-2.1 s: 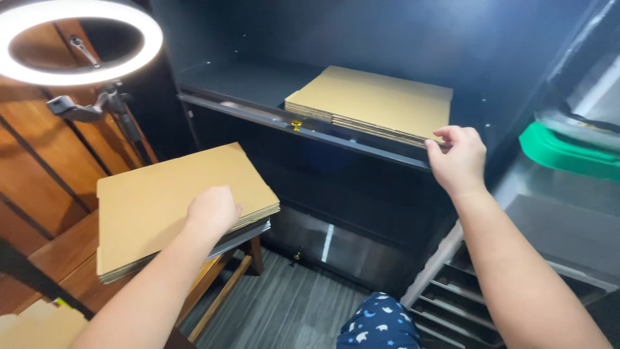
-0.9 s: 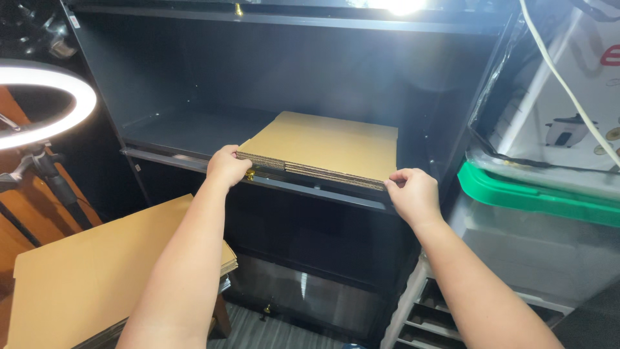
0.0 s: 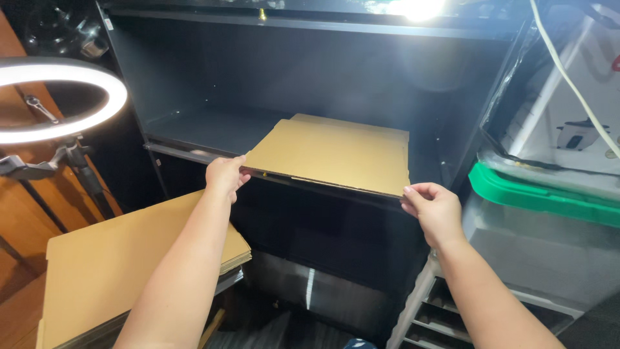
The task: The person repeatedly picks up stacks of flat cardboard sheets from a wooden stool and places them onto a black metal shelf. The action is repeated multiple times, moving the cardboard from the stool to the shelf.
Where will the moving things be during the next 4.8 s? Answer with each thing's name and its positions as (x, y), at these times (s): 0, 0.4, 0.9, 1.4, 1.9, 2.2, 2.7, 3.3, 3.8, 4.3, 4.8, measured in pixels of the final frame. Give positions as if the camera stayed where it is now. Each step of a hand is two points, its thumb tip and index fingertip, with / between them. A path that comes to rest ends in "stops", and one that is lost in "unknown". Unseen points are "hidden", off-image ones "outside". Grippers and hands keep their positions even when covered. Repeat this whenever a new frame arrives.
flat brown cardboard sheet: (331, 155) (319, 163) (294, 173) (252, 186) (181, 205) (135, 229) (117, 255) (140, 251) (143, 251) (144, 251) (137, 255)
left hand: (244, 157)/(238, 163) (225, 172)/(225, 177) (192, 194)/(192, 197) (133, 223)/(135, 223) (31, 276)/(35, 277) outside outside (23, 340)/(22, 335) (42, 340)/(33, 336) (39, 343)/(27, 338) (141, 320)/(132, 294)
right hand: (406, 189)/(407, 188) (401, 199)/(407, 197) (383, 207)/(385, 203) (352, 209)/(353, 204) (292, 213)/(293, 208) (254, 225)/(256, 218) (229, 243)/(231, 238) (238, 240)/(237, 236) (236, 247)/(239, 239) (238, 249)/(242, 238) (199, 301)/(194, 267)

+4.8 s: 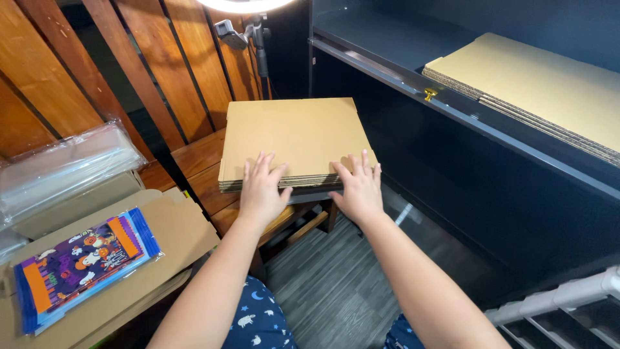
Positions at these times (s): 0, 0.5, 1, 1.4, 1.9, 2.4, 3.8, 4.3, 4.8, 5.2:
left hand: (288, 190)/(286, 167) (292, 191)/(296, 165) (287, 179)/(295, 165) (286, 178)/(295, 165) (286, 183)/(294, 167) (287, 187)/(294, 167) (286, 186)/(294, 165) (286, 180)/(294, 166) (293, 195)/(299, 173) (364, 194)/(362, 178)
right hand: (331, 196)/(335, 165) (331, 201)/(332, 166) (331, 203)/(333, 167) (330, 203)/(333, 167) (329, 204)/(334, 168) (329, 204)/(334, 168) (327, 204)/(334, 168) (336, 193)/(338, 167) (349, 197)/(350, 178) (440, 168)/(443, 154)

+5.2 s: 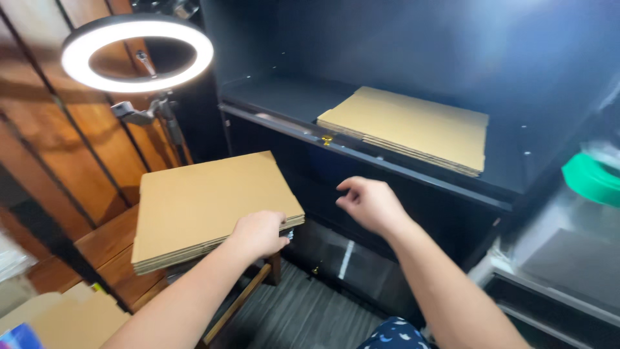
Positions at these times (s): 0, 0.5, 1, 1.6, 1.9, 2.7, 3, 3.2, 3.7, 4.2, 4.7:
flat brown cardboard sheet: (409, 125) (409, 125) (411, 121) (411, 122) (410, 125) (397, 137) (392, 137) (379, 138) (306, 148) (230, 170) (193, 187)
left hand: (285, 240)/(281, 225) (333, 145)/(325, 132) (340, 118)/(320, 117) (337, 118)/(322, 121) (324, 124)/(316, 127) (308, 132)/(306, 138) (301, 134)/(298, 140) (285, 137)/(284, 143) (206, 171)/(207, 178) (122, 218)/(125, 224) (82, 246)/(84, 255)
right hand: (340, 202)/(340, 190) (471, 154)/(483, 147) (470, 162)/(482, 159) (475, 163)/(479, 168) (471, 170)/(485, 172) (485, 178)/(482, 180) (479, 179)/(481, 181) (467, 180)/(471, 181) (400, 177)/(404, 176) (328, 188)/(332, 185) (288, 199)/(291, 195)

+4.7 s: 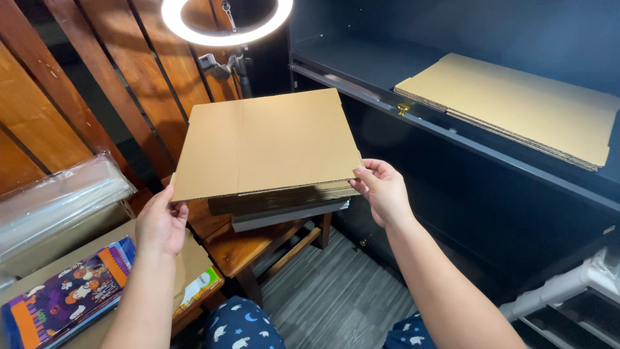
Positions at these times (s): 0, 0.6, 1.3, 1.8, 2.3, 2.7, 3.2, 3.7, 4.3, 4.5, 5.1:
flat brown cardboard sheet: (266, 142) (279, 157) stops
left hand: (173, 183)/(175, 191) (199, 188)/(199, 189) (211, 193)/(206, 188) (211, 198)/(206, 189) (211, 198)/(205, 190) (219, 221)/(212, 212) (286, 264)/(291, 259) (286, 273)/(287, 271) (290, 279)/(288, 281) stops
right hand: (355, 167)/(359, 162) (358, 174)/(360, 171) (357, 177)/(359, 171) (359, 177)/(361, 170) (362, 182)/(361, 173) (386, 208)/(383, 200) (416, 261)/(415, 256) (412, 285)/(412, 285) (413, 282)/(414, 284) stops

